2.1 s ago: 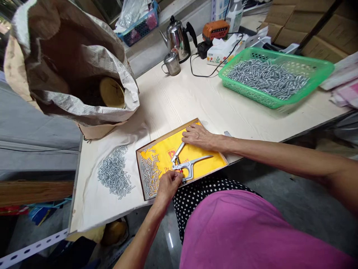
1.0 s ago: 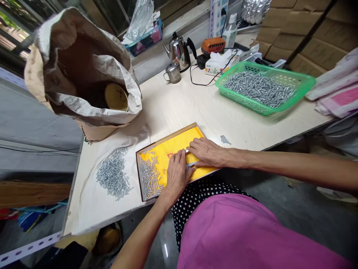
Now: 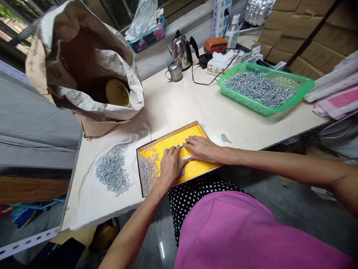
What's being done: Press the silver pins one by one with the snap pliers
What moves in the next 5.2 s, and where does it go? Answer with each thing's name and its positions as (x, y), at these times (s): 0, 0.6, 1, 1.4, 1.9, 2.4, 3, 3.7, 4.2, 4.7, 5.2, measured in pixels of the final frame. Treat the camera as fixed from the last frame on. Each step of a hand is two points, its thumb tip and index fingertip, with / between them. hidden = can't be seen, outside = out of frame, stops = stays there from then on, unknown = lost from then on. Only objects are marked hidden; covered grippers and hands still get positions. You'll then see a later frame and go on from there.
silver snap pliers: (183, 157) (172, 156) (173, 147) (185, 156) (184, 160) stops
small silver pin: hidden hidden hidden hidden (128, 181) (166, 169) (177, 170) (179, 172) (180, 173) (180, 173) hidden
left hand: (186, 157)/(180, 148) (147, 167)/(150, 167) (174, 171)/(175, 172) (130, 163)/(132, 160) (127, 181)/(127, 184) (165, 170)/(165, 170) (179, 167)/(177, 173) (181, 171)/(178, 178) (183, 172)/(179, 180) (184, 171)/(178, 181) (185, 167)/(180, 162)
right hand: (189, 157)/(186, 149) (181, 156)/(181, 158) (182, 148)/(182, 148) (194, 162)/(194, 160) (194, 163)/(194, 163) (193, 159)/(192, 162) (193, 159)/(192, 162) (190, 160)/(190, 159) (183, 139)/(184, 142) (192, 160)/(184, 145) (192, 161)/(190, 151)

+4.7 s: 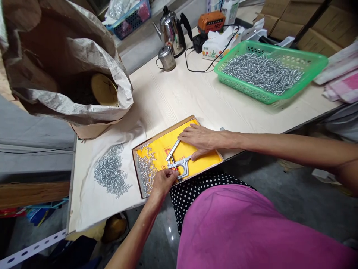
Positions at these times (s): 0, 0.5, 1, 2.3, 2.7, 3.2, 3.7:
silver snap pliers: (181, 160) (181, 159) (187, 156) (170, 152) (181, 150) (183, 159) (181, 159)
small silver pin: (178, 173) hidden hidden (163, 169) hidden hidden hidden
left hand: (182, 171)/(177, 180) (182, 166)/(177, 161) (189, 160)/(186, 155) (165, 169)/(165, 173) (148, 160)/(148, 157) (123, 178)/(125, 179) (128, 174)/(131, 175)
right hand: (190, 158)/(181, 142) (190, 159)/(187, 148) (194, 157)/(194, 155) (181, 151)/(184, 151) (191, 154)/(195, 153) (190, 161)/(195, 160) (191, 158)/(192, 159)

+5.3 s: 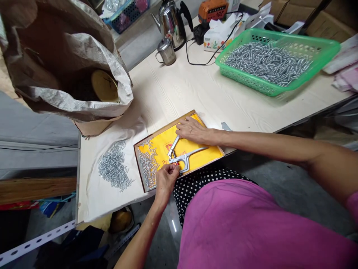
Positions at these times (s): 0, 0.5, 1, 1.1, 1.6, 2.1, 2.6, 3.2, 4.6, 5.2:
silver snap pliers: (182, 155) (184, 155) (184, 155) (183, 155) (181, 150) (182, 153) (180, 153) (181, 152) (187, 150) (178, 150)
small silver pin: (177, 167) (179, 166) (179, 167) (179, 165) (169, 165) (172, 165) (175, 165) (177, 165) hidden hidden
left hand: (179, 166)/(178, 171) (179, 167)/(179, 171) (179, 165)/(178, 173) (182, 165)/(178, 173) (171, 166)/(168, 172) (188, 171)/(190, 166) (176, 164)/(177, 168) (180, 163)/(177, 172) (189, 151)/(187, 148) (194, 160)/(195, 160)
right hand: (180, 135)/(180, 137) (183, 132)/(185, 134) (184, 142)/(184, 140) (188, 154)/(189, 149) (188, 147)/(188, 149) (178, 132)/(178, 134) (190, 150)/(191, 147) (193, 149)/(193, 150) (191, 146)/(193, 146) (184, 132)/(187, 132)

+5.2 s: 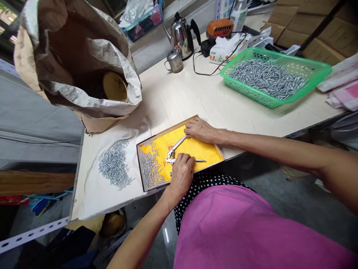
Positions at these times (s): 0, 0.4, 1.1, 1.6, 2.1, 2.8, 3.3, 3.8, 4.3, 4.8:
silver snap pliers: (180, 152) (180, 158) (180, 159) (180, 159) (179, 158) (179, 158) (180, 159) (180, 160) (186, 156) (185, 150)
small silver pin: hidden hidden hidden (127, 153) (165, 164) (171, 168) (172, 170) (172, 169) hidden hidden
left hand: (195, 162)/(197, 163) (174, 166)/(172, 175) (122, 155)/(125, 155) (126, 154)/(129, 153) (164, 167)/(167, 168) (175, 165)/(171, 170) (173, 169)/(172, 172) (171, 169)/(171, 174) (189, 157)/(186, 145) (187, 151)/(183, 146)
right hand: (187, 135)/(190, 136) (189, 135)/(190, 137) (189, 136)/(191, 139) (188, 136)/(190, 137) (189, 135)/(189, 137) (190, 134)/(188, 136) (194, 160)/(187, 140) (197, 161)/(193, 147) (193, 157)/(191, 146) (189, 147)/(190, 144)

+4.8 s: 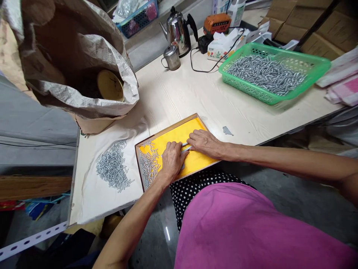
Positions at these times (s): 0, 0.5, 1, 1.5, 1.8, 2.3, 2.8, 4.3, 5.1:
silver snap pliers: (185, 149) (176, 155) (177, 155) (176, 155) (176, 154) (175, 155) (177, 155) (179, 157) (180, 156)
small silver pin: hidden hidden hidden (127, 170) (171, 164) (168, 164) (173, 166) stops
left hand: (187, 150)/(183, 145) (175, 163)/(170, 173) (153, 171)/(153, 173) (127, 170)/(130, 170) (169, 165)/(170, 166) (171, 163)/(169, 166) (175, 164)/(173, 168) (175, 167)/(175, 172) (174, 166)/(173, 171)
right hand: (189, 146)/(190, 143) (187, 152)/(189, 151) (189, 150)/(189, 153) (188, 149)/(189, 152) (187, 148)/(188, 150) (187, 149)/(187, 152) (188, 148)/(188, 152) (180, 133)/(180, 136) (190, 156)/(188, 143)

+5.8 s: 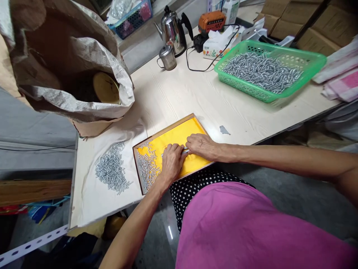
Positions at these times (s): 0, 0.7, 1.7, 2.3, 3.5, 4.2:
silver snap pliers: (185, 151) (174, 153) (175, 156) (183, 153) stops
small silver pin: hidden hidden (142, 168) (177, 161) (179, 164) (179, 165)
left hand: (187, 153)/(185, 149) (187, 163)/(188, 162) (142, 167)/(142, 169) (178, 161)/(177, 165) (183, 163)/(179, 171) (181, 163)/(179, 172)
right hand: (188, 150)/(190, 149) (182, 135)/(186, 136) (183, 162)/(187, 159) (194, 150)/(195, 152) (196, 152)/(194, 154) (192, 152)/(188, 137)

